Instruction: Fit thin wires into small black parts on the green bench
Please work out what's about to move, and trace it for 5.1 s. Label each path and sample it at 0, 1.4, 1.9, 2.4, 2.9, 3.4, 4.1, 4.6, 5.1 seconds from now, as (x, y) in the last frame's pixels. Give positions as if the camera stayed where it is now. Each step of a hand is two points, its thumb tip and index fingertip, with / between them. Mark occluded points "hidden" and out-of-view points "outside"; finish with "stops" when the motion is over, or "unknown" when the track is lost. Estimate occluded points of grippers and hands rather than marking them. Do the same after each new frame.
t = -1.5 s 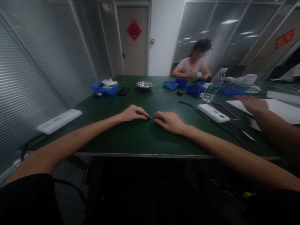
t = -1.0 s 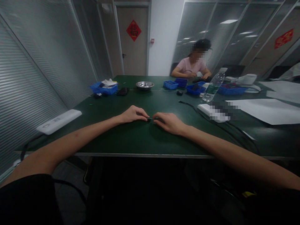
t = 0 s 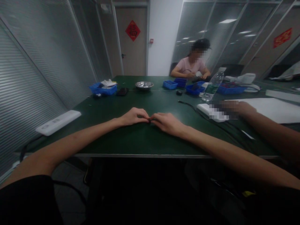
small black part: (150, 121) (123, 102) (129, 107) (137, 112) (147, 118) stops
thin metal wire tool: (151, 120) (156, 116) (156, 117) (156, 117) (153, 118) stops
left hand: (148, 123)/(150, 121) (122, 104)/(123, 101) (114, 101)/(114, 100) unknown
right hand: (153, 124)/(151, 121) (158, 119)/(157, 117) (158, 119)/(157, 117) (158, 119)/(157, 117) (155, 122)/(154, 118) (154, 123)/(152, 120) (152, 120)/(151, 120) stops

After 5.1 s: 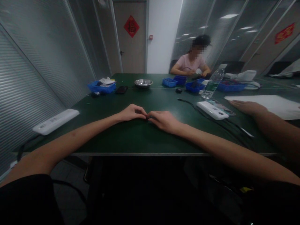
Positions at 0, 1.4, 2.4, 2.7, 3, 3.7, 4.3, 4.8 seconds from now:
small black part: (147, 117) (148, 119) (147, 118) (148, 117) (146, 115) (128, 104) (111, 99) (111, 99)
left hand: (146, 119)/(147, 117) (145, 121)/(148, 117) (146, 121)/(149, 115) (146, 120)/(150, 116) (144, 118)/(147, 115) (126, 107)/(129, 103) (112, 101)/(112, 98) (110, 100)/(111, 97)
right hand: (151, 121)/(148, 118) (155, 121)/(152, 119) (152, 117)/(150, 115) (152, 118)/(150, 116) (153, 118)/(152, 115) (156, 116)/(155, 114) stops

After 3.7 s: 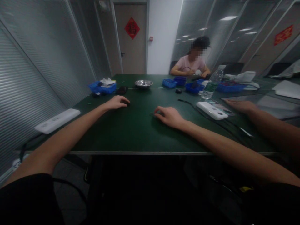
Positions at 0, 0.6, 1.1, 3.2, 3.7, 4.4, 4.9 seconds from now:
small black part: (128, 104) (112, 99) (112, 99) (111, 100) (111, 100) (125, 106) (135, 109)
left hand: (127, 106)/(130, 103) (113, 101)/(113, 98) (111, 100)/(112, 97) unknown

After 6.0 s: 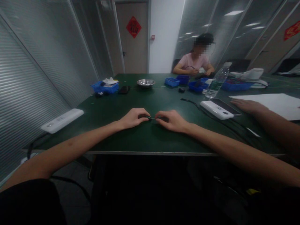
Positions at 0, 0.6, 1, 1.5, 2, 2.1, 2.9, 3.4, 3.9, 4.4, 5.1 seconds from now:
small black part: (150, 119) (149, 119) (150, 119) (150, 119) (151, 120) (151, 120) (138, 107) (107, 100) (108, 100) (136, 110) (147, 118)
left hand: (149, 120)/(151, 118) (148, 120)/(150, 118) (149, 120)/(150, 119) (149, 121)/(153, 119) (150, 121)/(152, 120) (150, 123)/(151, 119) (137, 108)/(138, 107) (107, 100)/(107, 98) (108, 101)/(108, 100) (135, 111)/(135, 108) (145, 120)/(148, 118)

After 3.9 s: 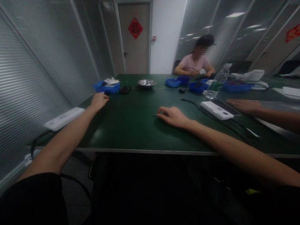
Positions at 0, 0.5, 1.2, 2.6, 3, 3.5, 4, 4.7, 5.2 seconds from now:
small black part: (109, 99) (137, 109) (147, 117) (150, 117) (131, 100) (111, 99) hidden hidden (108, 99)
left hand: (109, 100)/(110, 100) (136, 110)/(136, 108) (145, 119)/(148, 117) (148, 118)/(152, 118) (131, 102)/(133, 100) (110, 99)/(111, 97) (110, 98)/(110, 97) (108, 99)/(108, 98) (106, 98)/(108, 96)
right hand: (159, 116)/(159, 115) (157, 118)/(156, 116) (154, 120)/(153, 118) (153, 119)/(152, 117) (159, 115)/(159, 114) (158, 117)/(158, 115) stops

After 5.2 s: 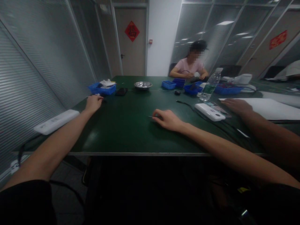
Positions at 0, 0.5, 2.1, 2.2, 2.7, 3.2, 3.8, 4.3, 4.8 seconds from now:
small black part: (104, 101) (105, 101) (106, 102) (106, 101) (106, 102) (107, 102) (141, 114) (146, 119) (146, 121)
left hand: (102, 100)/(103, 98) (103, 102)/(105, 101) (106, 102)/(107, 101) (106, 102)/(107, 102) (106, 102)/(105, 100) (108, 103)/(107, 101) (139, 115)/(141, 112) (144, 121)/(147, 119) (144, 122)/(148, 121)

